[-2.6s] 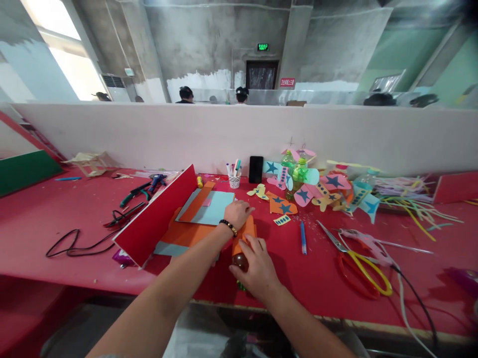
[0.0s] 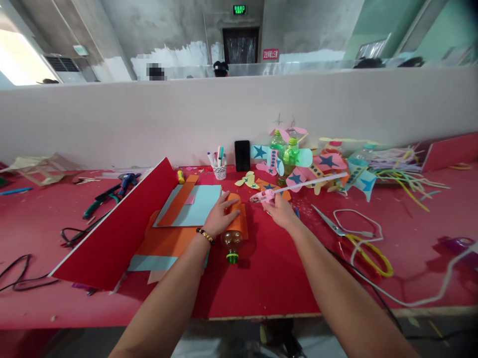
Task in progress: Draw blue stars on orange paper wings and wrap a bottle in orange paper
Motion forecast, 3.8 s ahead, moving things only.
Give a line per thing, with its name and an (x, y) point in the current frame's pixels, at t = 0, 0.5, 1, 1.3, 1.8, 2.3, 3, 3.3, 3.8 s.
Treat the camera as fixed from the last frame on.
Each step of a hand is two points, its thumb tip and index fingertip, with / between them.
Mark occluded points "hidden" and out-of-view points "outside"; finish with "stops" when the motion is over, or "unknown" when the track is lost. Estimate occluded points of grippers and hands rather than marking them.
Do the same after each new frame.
pink hot glue gun: (267, 197) (261, 197) (260, 198) (260, 198) (260, 200) (261, 204) (262, 215) (264, 221) (266, 230)
right hand: (265, 203)/(266, 198) (259, 204)/(261, 199) (258, 204)/(261, 200) (258, 205)/(261, 200) (259, 207)/(261, 201) (260, 212)/(262, 204) (262, 223)/(263, 217) (264, 230)/(265, 223) (268, 239)/(268, 230)

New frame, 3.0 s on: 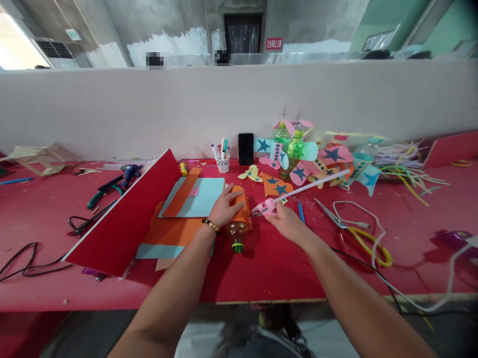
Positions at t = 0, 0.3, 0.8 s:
pink hot glue gun: (267, 207) (270, 212) (272, 221)
right hand: (267, 214)/(268, 209) (269, 222)/(270, 215) (273, 230)/(272, 222)

